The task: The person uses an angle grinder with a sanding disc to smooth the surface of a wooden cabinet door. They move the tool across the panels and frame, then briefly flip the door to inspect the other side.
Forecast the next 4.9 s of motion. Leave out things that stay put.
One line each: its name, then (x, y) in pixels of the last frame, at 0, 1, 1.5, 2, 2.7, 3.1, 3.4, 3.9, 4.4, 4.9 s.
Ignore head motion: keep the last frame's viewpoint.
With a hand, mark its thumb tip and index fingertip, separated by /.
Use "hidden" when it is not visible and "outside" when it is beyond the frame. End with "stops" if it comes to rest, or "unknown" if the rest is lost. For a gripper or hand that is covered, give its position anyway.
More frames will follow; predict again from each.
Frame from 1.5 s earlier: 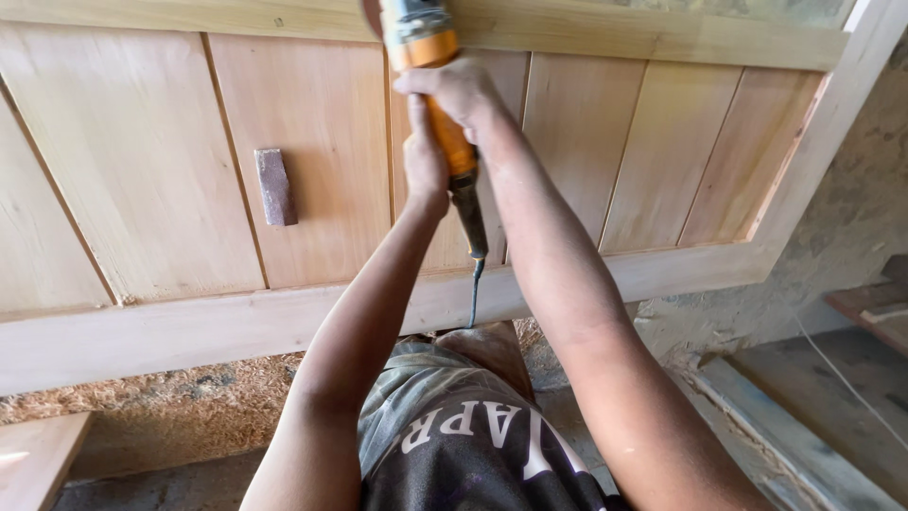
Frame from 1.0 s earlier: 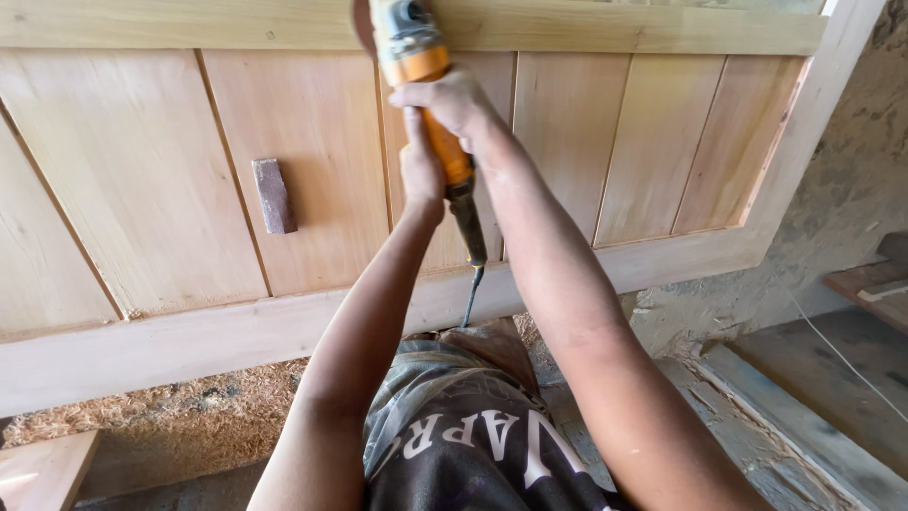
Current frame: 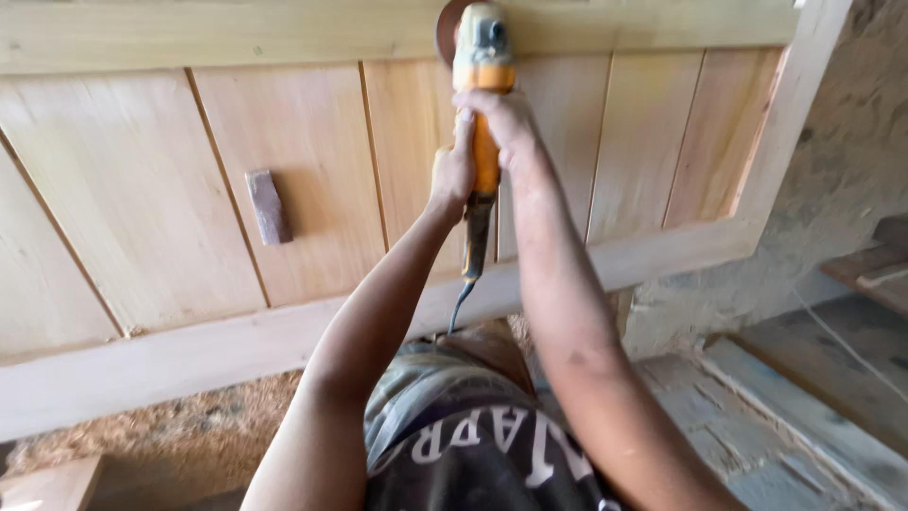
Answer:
orange angle grinder with sanding disc: (484, 114) (569, 121) (433, 121) (338, 133) (580, 120) (692, 113) (751, 108) (783, 102) (717, 89) (784, 105)
left hand: (460, 124)/(481, 164) (558, 121)/(557, 154) (413, 133)/(449, 161) (318, 150)/(358, 145) (559, 129)/(571, 145) (674, 115)/(663, 151) (741, 106)/(712, 143) (784, 94)/(754, 131) (708, 105)/(709, 123) (783, 99)/(747, 134)
right hand: (453, 104)/(454, 96) (555, 103)/(553, 98) (407, 115)/(410, 108) (306, 133)/(311, 120) (571, 115)/(566, 106) (694, 99)/(686, 95) (751, 93)/(741, 88) (785, 82)/(773, 74) (719, 94)/(711, 80) (786, 86)/(773, 80)

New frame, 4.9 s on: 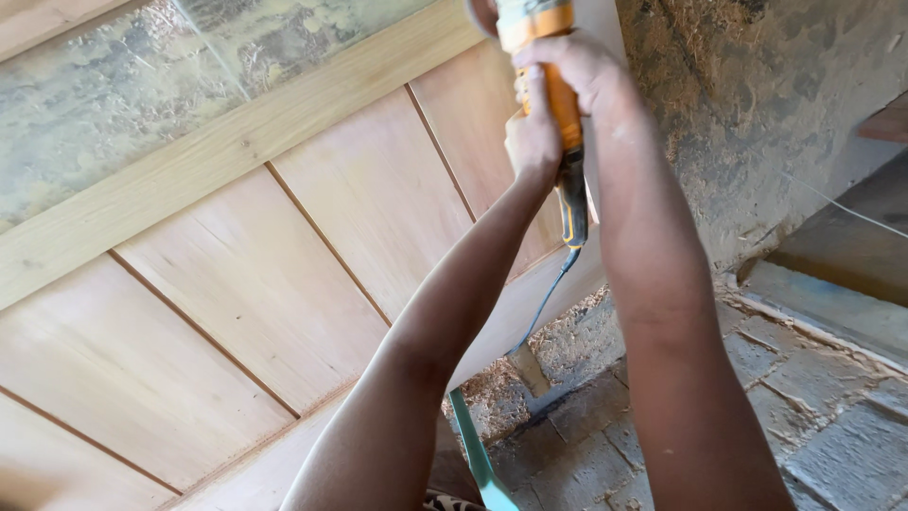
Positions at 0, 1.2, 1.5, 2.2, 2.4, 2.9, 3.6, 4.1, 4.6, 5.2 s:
orange angle grinder with sanding disc: (548, 74) (537, 93) (550, 79) (498, 346) (550, 404) (721, 485) (905, 337) (901, 140) outside outside
left hand: (533, 73)/(544, 114) (523, 101)/(538, 141) (531, 88)/(543, 133) (501, 440)/(494, 418) (518, 503)/(509, 477) (511, 490)/(503, 488) (589, 404)/(582, 407) (685, 246)/(678, 247) (755, 8)/outside outside
right hand: (521, 60)/(513, 51) (511, 88)/(505, 79) (524, 73)/(519, 64) (499, 380)/(488, 336) (565, 446)/(556, 396) (743, 487)/(726, 452) outside/(901, 301) (889, 154)/(863, 133) (760, 1)/outside outside

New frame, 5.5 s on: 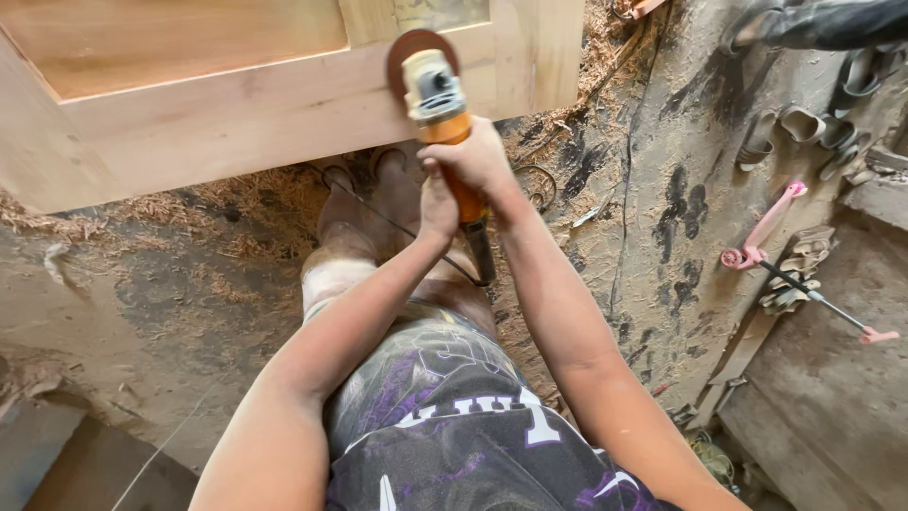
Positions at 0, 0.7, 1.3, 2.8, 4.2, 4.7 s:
orange angle grinder with sanding disc: (450, 145) (415, 151) (471, 121) (441, 142) (272, 164) (469, 161)
left hand: (430, 163)/(457, 159) (398, 175)/(428, 162) (459, 138)/(487, 156) (425, 161)/(450, 154) (314, 176)/(353, 170) (451, 166)/(462, 186)
right hand: (425, 152)/(434, 135) (391, 162)/(400, 141) (456, 124)/(465, 114) (421, 149)/(430, 133) (256, 192)/(272, 167) (439, 159)/(444, 151)

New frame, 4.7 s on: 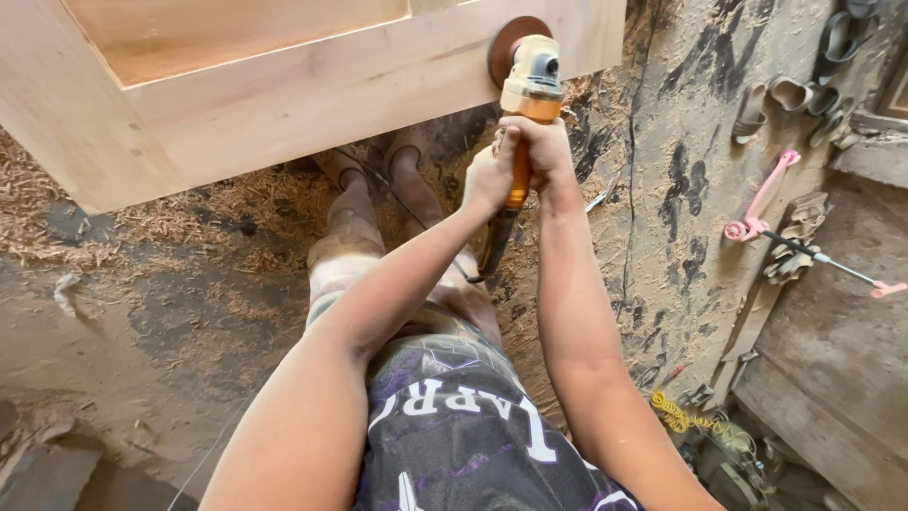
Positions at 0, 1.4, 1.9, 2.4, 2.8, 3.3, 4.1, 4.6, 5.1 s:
orange angle grinder with sanding disc: (524, 128) outside outside outside outside outside outside outside outside
left hand: (506, 134)/(507, 161) (568, 203)/(552, 225) (648, 159)/(643, 169) (640, 123)/(645, 133) (650, 106)/(629, 115) (648, 115)/(630, 123) (650, 109)/(630, 121) (660, 91)/(638, 103) (655, 90)/(635, 101)
right hand: (501, 123)/(504, 116) outside (697, 16)/outside outside outside outside outside outside outside

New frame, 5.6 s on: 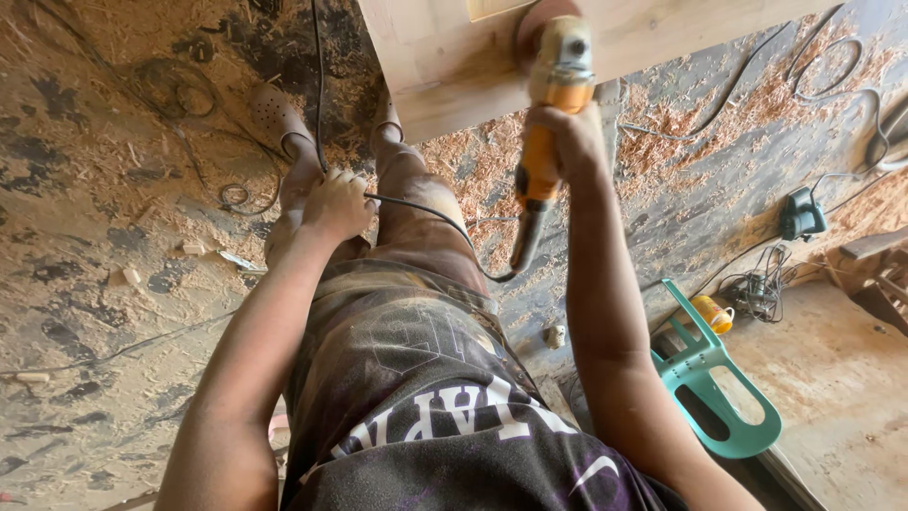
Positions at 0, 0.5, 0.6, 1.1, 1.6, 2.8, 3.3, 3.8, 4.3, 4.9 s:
orange angle grinder with sanding disc: (553, 116) (569, 102) (601, 94) (480, 144) (504, 110) (460, 127) (461, 125) (442, 171) (437, 189) (453, 187)
left hand: (372, 201)/(357, 190) (386, 200)/(371, 187) (387, 202)/(371, 186) (373, 213)/(361, 204) (353, 215)/(340, 206) (361, 221)/(354, 214) (353, 222)/(344, 215) (353, 231)/(347, 226) stops
right hand: (527, 123)/(532, 106) (545, 104)/(553, 87) (576, 89)/(583, 72) (467, 153)/(477, 134) (485, 107)/(494, 95) (435, 141)/(444, 125) (438, 134)/(448, 120) (430, 182)/(439, 163) (420, 198)/(429, 180) (440, 195)/(449, 181)

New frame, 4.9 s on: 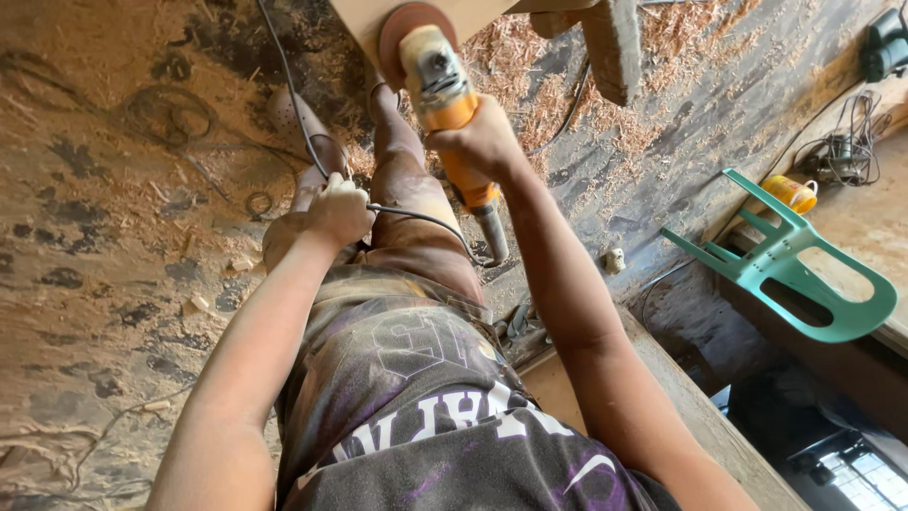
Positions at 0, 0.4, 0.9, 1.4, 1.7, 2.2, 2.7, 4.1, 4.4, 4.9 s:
orange angle grinder with sanding disc: (454, 125) (582, 57) (551, 34) outside outside outside (550, 1) hidden hidden hidden
left hand: (364, 208)/(356, 205) (392, 191)/(369, 189) (407, 176)/(387, 175) (445, 170)/(422, 163) (457, 171)/(434, 166) (466, 149)/(440, 143) (408, 164)/(390, 152) outside outside unknown
right hand: (442, 138)/(448, 119) (563, 52)/(563, 36) (526, 46)/(532, 27) outside outside outside (527, 26)/(527, 6) unknown

